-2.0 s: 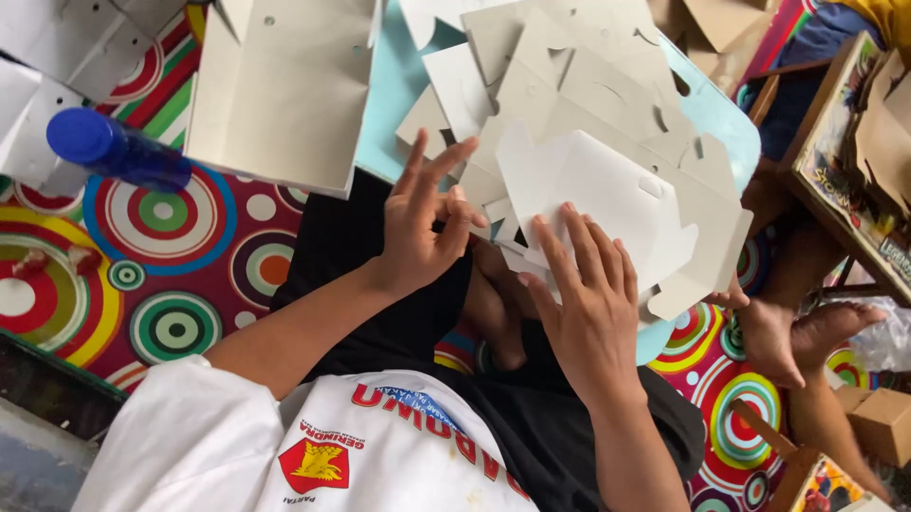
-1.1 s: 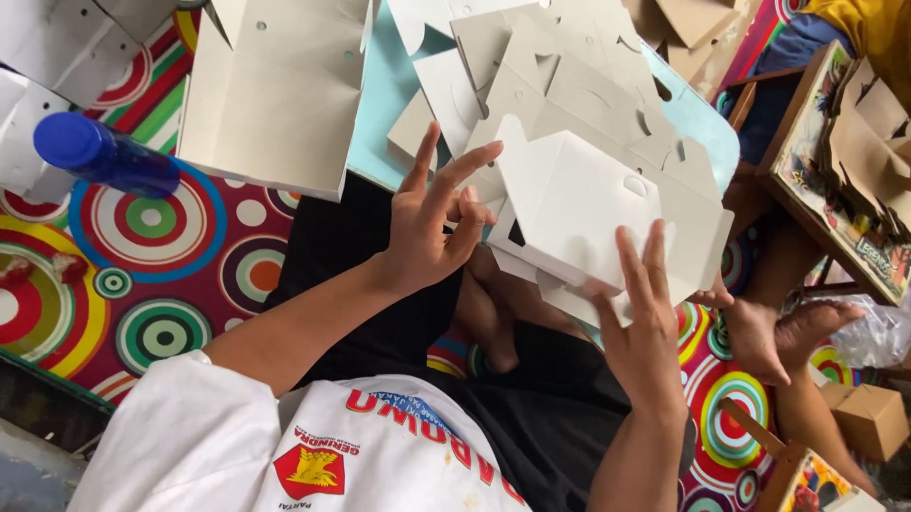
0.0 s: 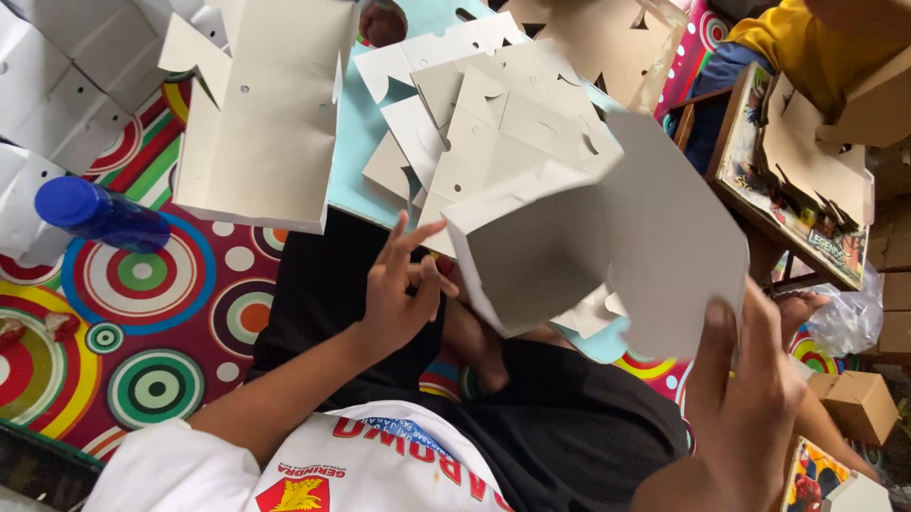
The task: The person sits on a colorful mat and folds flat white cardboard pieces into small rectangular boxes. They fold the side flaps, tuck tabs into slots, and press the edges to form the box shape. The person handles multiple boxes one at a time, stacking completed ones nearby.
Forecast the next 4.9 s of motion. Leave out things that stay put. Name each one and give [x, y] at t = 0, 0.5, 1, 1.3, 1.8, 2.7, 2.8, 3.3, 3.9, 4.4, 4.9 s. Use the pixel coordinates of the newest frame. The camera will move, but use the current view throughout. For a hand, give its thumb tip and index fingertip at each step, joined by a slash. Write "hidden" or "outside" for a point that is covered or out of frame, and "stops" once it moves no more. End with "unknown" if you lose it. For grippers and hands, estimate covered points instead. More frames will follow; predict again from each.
white cardboard box: [591, 249] [597, 376] [590, 355] [556, 328] [527, 334] [435, 358] [424, 367] [404, 365] [371, 349] [360, 347] [351, 343]
left hand: [436, 263]/[443, 228] [450, 341]/[465, 300] [437, 346]/[447, 302] [471, 360]/[446, 277] [449, 357]/[440, 279] [417, 361]/[418, 342] [403, 366]/[400, 339] [355, 387]/[350, 314] [293, 420]/[316, 307] [286, 342]/[303, 326] [274, 338]/[294, 322]
right hand: [723, 313]/[737, 275] [693, 470]/[701, 444] [628, 471]/[650, 444] [594, 425]/[619, 398] [535, 438]/[576, 405] [529, 496]/[578, 457] [490, 491]/[533, 477] [475, 421]/[476, 419] [454, 335]/[442, 332] [435, 327]/[436, 312] [422, 321]/[420, 297]

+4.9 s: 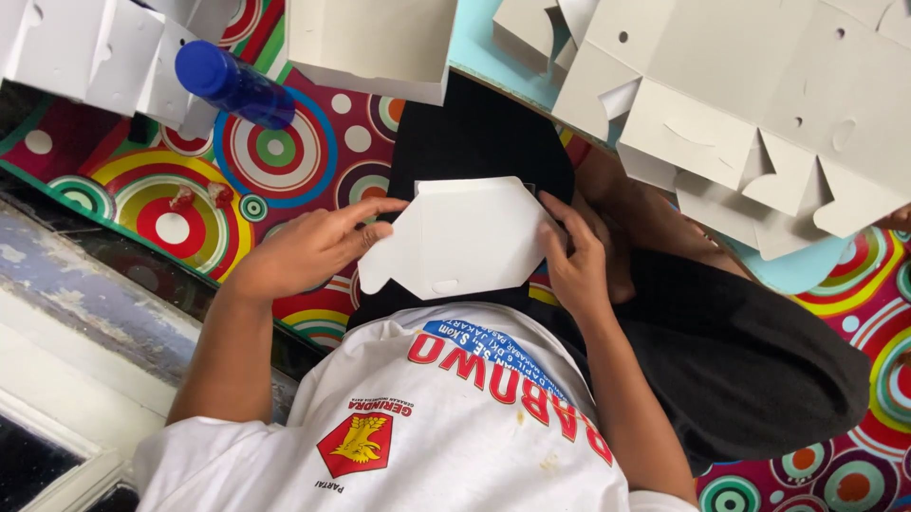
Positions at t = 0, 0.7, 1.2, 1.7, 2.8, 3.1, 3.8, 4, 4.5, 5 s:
white cardboard box: [463, 238] [466, 234] [460, 236] [465, 272] [459, 281] [465, 287] [473, 286] [476, 289] [481, 285] [497, 289]
left hand: [385, 224]/[406, 209] [400, 229]/[404, 209] [399, 229]/[406, 208] [406, 269]/[423, 225] [395, 275]/[410, 254] [395, 305]/[412, 284] [413, 335]/[424, 326] [420, 331]/[431, 318] [423, 332]/[439, 305] [426, 335]/[440, 319]
right hand: [542, 221]/[543, 192] [530, 201]/[524, 175] [510, 202]/[502, 186] [515, 239]/[515, 234] [525, 292]/[528, 269] [540, 294]/[541, 281] [553, 278]/[532, 258] [515, 322]/[547, 250] [557, 310]/[555, 251] [553, 300]/[538, 268]

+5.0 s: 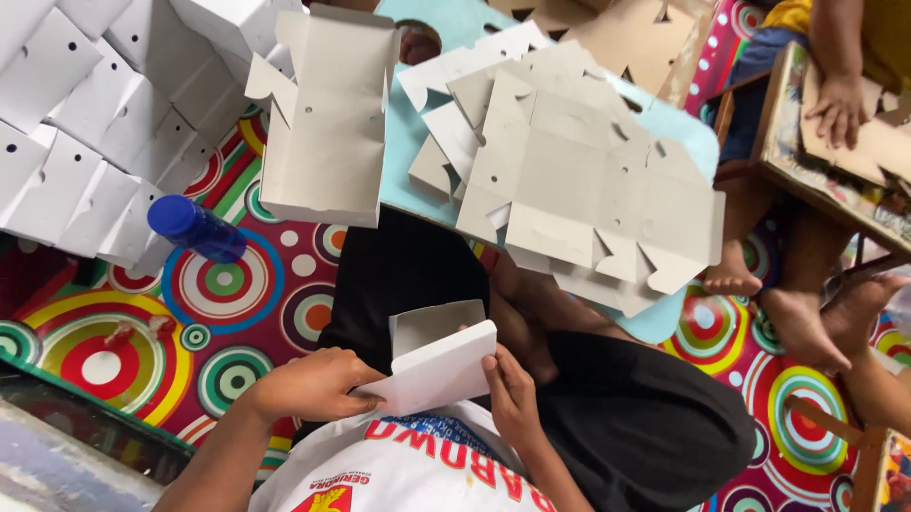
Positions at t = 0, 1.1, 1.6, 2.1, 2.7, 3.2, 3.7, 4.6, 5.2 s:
white cardboard box: [438, 360] [461, 343] [479, 348] [467, 346] [490, 344] [486, 339] [486, 340] [456, 341] [436, 346]
left hand: [380, 409]/[392, 397] [476, 396]/[481, 367] [452, 381]/[463, 317] [441, 371]/[450, 326] [431, 368]/[442, 332] [425, 370]/[434, 344] [428, 370]/[433, 344] [431, 389]/[429, 323] [408, 362]/[403, 308]
right hand: [484, 361]/[470, 339] [482, 360]/[489, 331] [507, 354]/[515, 340] [475, 374]/[502, 331] [528, 364]/[525, 344] [516, 362]/[521, 343] [483, 375]/[538, 337] [475, 399]/[465, 358] [452, 354]/[466, 310]

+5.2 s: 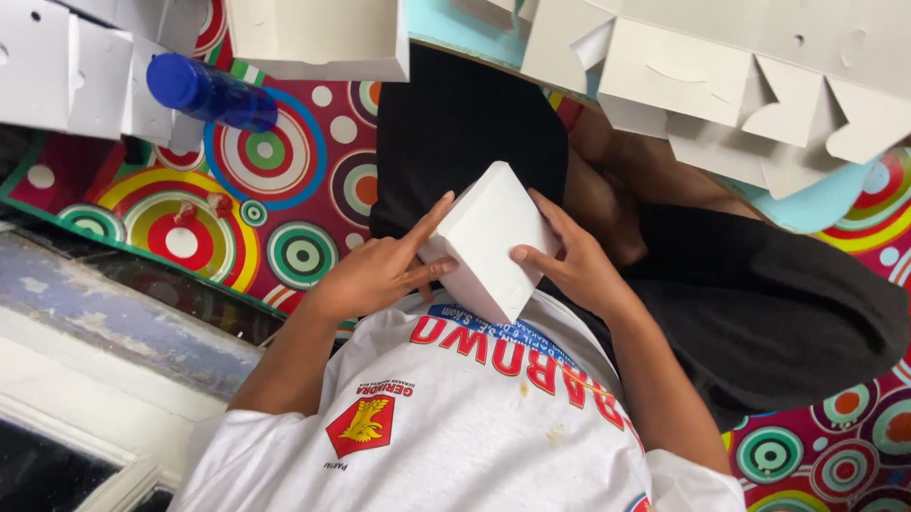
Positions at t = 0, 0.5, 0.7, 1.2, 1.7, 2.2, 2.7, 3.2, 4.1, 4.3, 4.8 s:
white cardboard box: [491, 242] [461, 224] [456, 233] [452, 240] [464, 256] [474, 269] [478, 274] [484, 274] [495, 272] stops
left hand: [454, 267]/[449, 196] [389, 266]/[420, 178] [387, 270]/[416, 185] [386, 279]/[421, 195] [393, 282]/[425, 203] [393, 260]/[433, 206] [391, 253]/[428, 199] [395, 251]/[431, 197] [403, 249]/[440, 193] stops
right hand: [510, 251]/[531, 191] [500, 270]/[518, 217] [497, 283]/[491, 246] [484, 315]/[492, 250] [496, 325]/[504, 317] [522, 327]/[521, 300] [539, 357]/[533, 354] [543, 365]/[542, 364] [552, 362]/[556, 354] [545, 362]/[553, 354] [530, 327]/[555, 304]

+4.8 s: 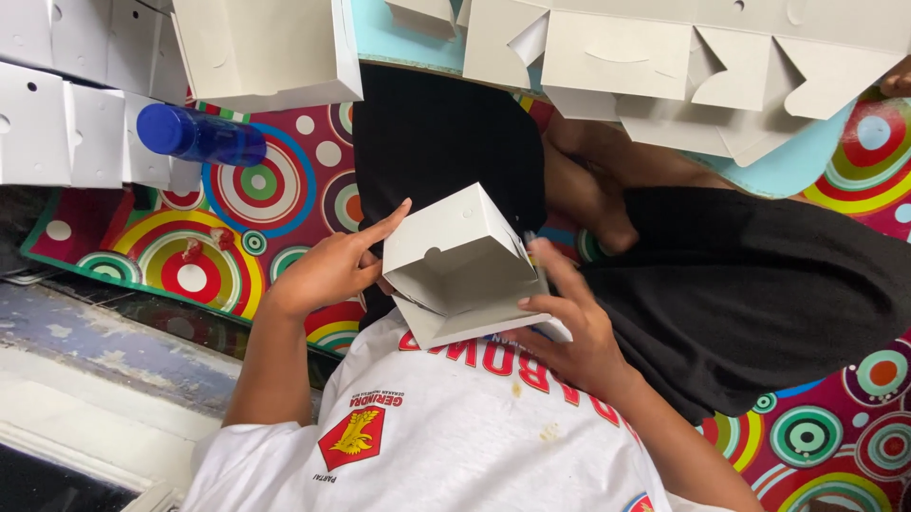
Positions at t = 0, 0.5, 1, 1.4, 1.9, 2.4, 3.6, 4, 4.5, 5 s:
white cardboard box: [463, 267] [457, 253] [457, 255] [460, 237] [440, 252] [445, 237] [427, 246] stops
left hand: [378, 265]/[408, 205] [386, 269]/[409, 204] [382, 271]/[406, 209] [386, 281]/[402, 204] [380, 277]/[401, 206] [393, 282]/[401, 203] stops
right hand: [503, 324]/[523, 299] [521, 290]/[512, 267] [519, 293]/[527, 259] [515, 254]/[521, 213] [478, 293]/[491, 241] [475, 217]/[489, 182] [434, 202]/[437, 191] [445, 198]/[445, 201] [450, 207]/[452, 215] [439, 200]/[441, 201]

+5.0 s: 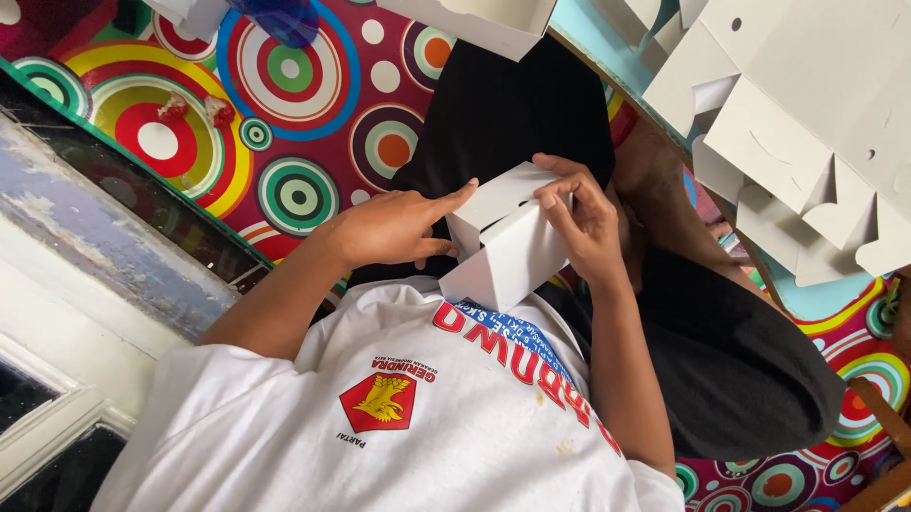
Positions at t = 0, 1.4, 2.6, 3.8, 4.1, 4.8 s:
white cardboard box: [510, 236] [498, 238] [490, 239] [499, 248] [499, 250] [495, 237]
left hand: [451, 254]/[473, 184] [430, 234]/[485, 198] [446, 268]/[482, 189] [450, 275]/[487, 188] [451, 274]/[487, 189] [452, 242]/[482, 187]
right hand: [542, 195]/[538, 197] [529, 199]/[533, 191] [525, 185]/[512, 164] [539, 178]/[541, 195] [531, 178]/[534, 198] [548, 165]/[555, 155]

